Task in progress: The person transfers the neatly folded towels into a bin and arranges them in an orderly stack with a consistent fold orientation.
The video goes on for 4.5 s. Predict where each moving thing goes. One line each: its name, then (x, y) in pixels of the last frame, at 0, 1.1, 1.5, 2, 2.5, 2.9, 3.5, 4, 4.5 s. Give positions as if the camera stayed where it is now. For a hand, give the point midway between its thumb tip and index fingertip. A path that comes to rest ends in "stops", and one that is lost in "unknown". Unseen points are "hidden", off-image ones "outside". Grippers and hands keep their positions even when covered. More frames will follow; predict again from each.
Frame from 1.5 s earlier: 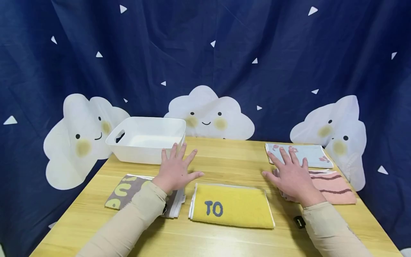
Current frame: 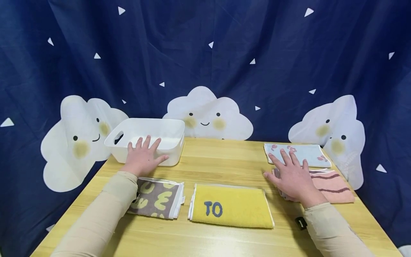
white plastic bin: (145, 137) (145, 137) (145, 138) (146, 139) (147, 138) (150, 138) (161, 139) (173, 139) (189, 139)
left hand: (162, 147) (152, 146) (152, 148) (153, 147) (154, 147) (158, 147) (171, 150) (185, 151) (201, 152)

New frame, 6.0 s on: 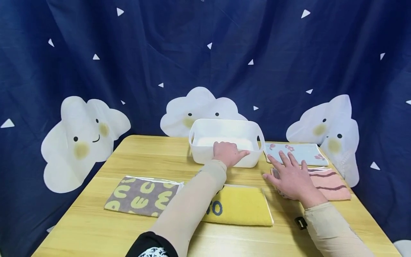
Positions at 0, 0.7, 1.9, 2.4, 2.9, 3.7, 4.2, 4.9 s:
yellow towel with TO lettering: (236, 206) (236, 206) (236, 206) (231, 203) (230, 201) (229, 167) (226, 145) (226, 133)
left hand: (241, 152) (229, 149) (195, 192) (195, 199) (193, 195) (191, 164) (189, 142) (197, 128)
right hand: (266, 165) (261, 169) (263, 195) (261, 200) (262, 194) (262, 165) (258, 142) (254, 130)

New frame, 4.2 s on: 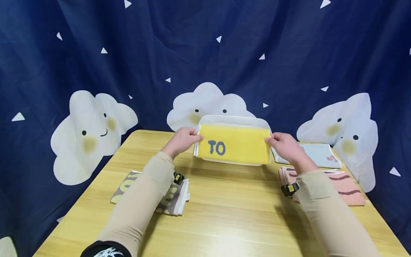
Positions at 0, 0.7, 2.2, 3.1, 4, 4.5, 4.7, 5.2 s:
yellow towel with TO lettering: (233, 144) (234, 131) (233, 142) stops
gray towel with yellow letters: (154, 194) (154, 194) (154, 194) (154, 194) (151, 192) (155, 192) (161, 192) (176, 190)
left hand: (196, 140) (204, 126) (205, 125) (185, 143) (169, 190) (175, 192) (180, 192) (196, 190)
right hand: (267, 142) (263, 129) (270, 133) (268, 136) stops

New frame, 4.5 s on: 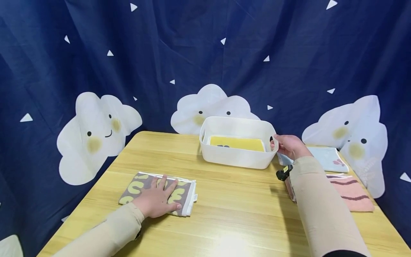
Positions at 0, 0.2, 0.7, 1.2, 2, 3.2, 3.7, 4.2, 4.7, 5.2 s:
gray towel with yellow letters: (158, 193) (164, 193) (179, 192) (202, 188) (235, 190) (236, 191) (235, 191) (235, 190) (236, 178) (235, 169)
left hand: (177, 194) (183, 194) (199, 192) (223, 189) (256, 190) (208, 180) (203, 190) (202, 187) (201, 177) (198, 167)
right hand: (273, 138) (273, 139) (272, 138) (272, 139) (273, 138) (270, 185) (267, 193) (266, 189) (271, 178) (271, 168)

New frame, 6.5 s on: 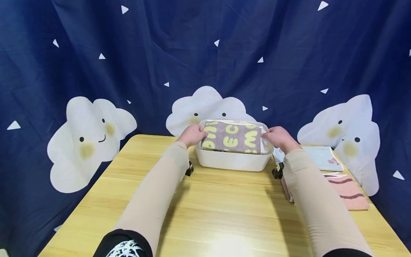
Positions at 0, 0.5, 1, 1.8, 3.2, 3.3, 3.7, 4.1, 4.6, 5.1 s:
gray towel with yellow letters: (233, 137) (232, 146) stops
pink towel with wavy stripes: (344, 192) (344, 192) (344, 192) (344, 192) (319, 189) (319, 189) (314, 192) (299, 193) (279, 194) (258, 194)
right hand: (265, 138) (264, 139) (262, 137) (274, 139) (305, 187) (304, 187) (298, 189) (282, 190) (261, 191) (239, 191)

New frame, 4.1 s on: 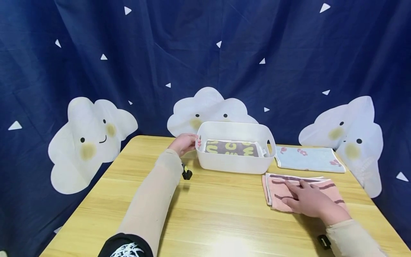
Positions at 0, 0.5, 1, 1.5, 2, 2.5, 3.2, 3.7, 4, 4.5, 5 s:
pink towel with wavy stripes: (303, 194) (282, 195) (261, 195) (239, 193) (236, 192) (236, 193) (236, 193) (236, 193) (236, 192) (236, 180) (235, 173)
left hand: (197, 137) (197, 137) (197, 138) (197, 137) (197, 136) (198, 156) (204, 192) (204, 192) (204, 191) (203, 178) (201, 171)
right hand: (284, 192) (263, 193) (241, 193) (222, 191) (220, 191) (263, 178) (266, 192) (263, 192) (263, 189) (268, 177) (270, 169)

